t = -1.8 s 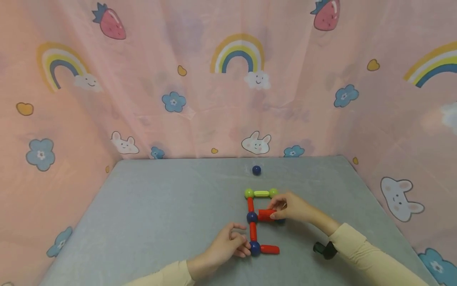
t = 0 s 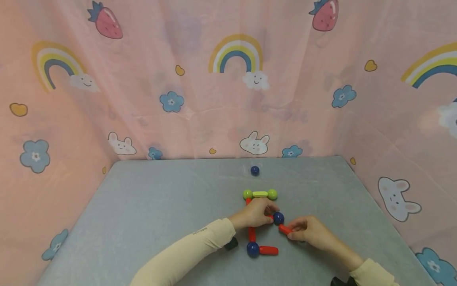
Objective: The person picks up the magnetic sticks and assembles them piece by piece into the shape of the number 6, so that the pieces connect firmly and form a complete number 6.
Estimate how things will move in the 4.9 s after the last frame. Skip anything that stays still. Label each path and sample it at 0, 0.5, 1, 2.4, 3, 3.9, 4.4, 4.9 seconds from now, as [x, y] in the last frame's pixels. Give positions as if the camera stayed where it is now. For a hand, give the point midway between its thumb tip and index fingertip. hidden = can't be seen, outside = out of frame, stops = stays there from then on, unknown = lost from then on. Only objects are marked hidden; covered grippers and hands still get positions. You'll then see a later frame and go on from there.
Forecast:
left hand: [282, 215] [282, 215] [282, 215] [282, 215] [280, 219] [269, 249] stops
right hand: [292, 233] [292, 234] [290, 234] [286, 234] [295, 206] [264, 164] [261, 168] [260, 169]

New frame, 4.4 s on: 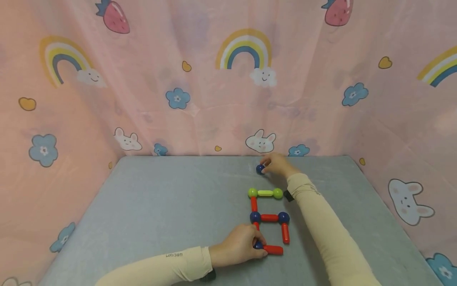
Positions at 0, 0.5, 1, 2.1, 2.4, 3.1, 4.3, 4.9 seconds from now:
dark blue magnetic ball: [261, 169] [260, 169] [265, 168] [293, 214] [295, 229] [291, 248] stops
left hand: [273, 249] [273, 249] [273, 249] [273, 249] [273, 250] [274, 250] [291, 226] [292, 228]
right hand: [267, 167] [265, 168] [270, 166] [298, 211] [301, 226] [297, 245] stops

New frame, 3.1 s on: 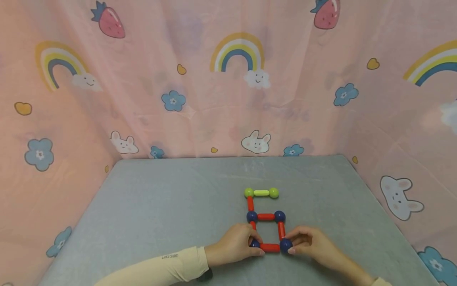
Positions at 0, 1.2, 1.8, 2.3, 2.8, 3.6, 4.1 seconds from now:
red magnetic stick: [282, 231] [282, 231] [282, 231] [282, 231] [282, 231] [271, 221] [251, 201]
dark blue magnetic ball: [286, 245] [285, 248] [285, 247] [285, 248] [285, 247] [274, 236] [252, 213]
magnetic stick and ball assembly: [265, 217] [265, 217] [265, 217] [265, 217] [265, 217] [255, 208] [238, 190]
left hand: [270, 248] [286, 224] [288, 227] [287, 220] [262, 189] [251, 185] [236, 170]
right hand: [292, 242] [293, 244] [292, 244] [293, 245] [293, 246] [281, 233] [261, 211]

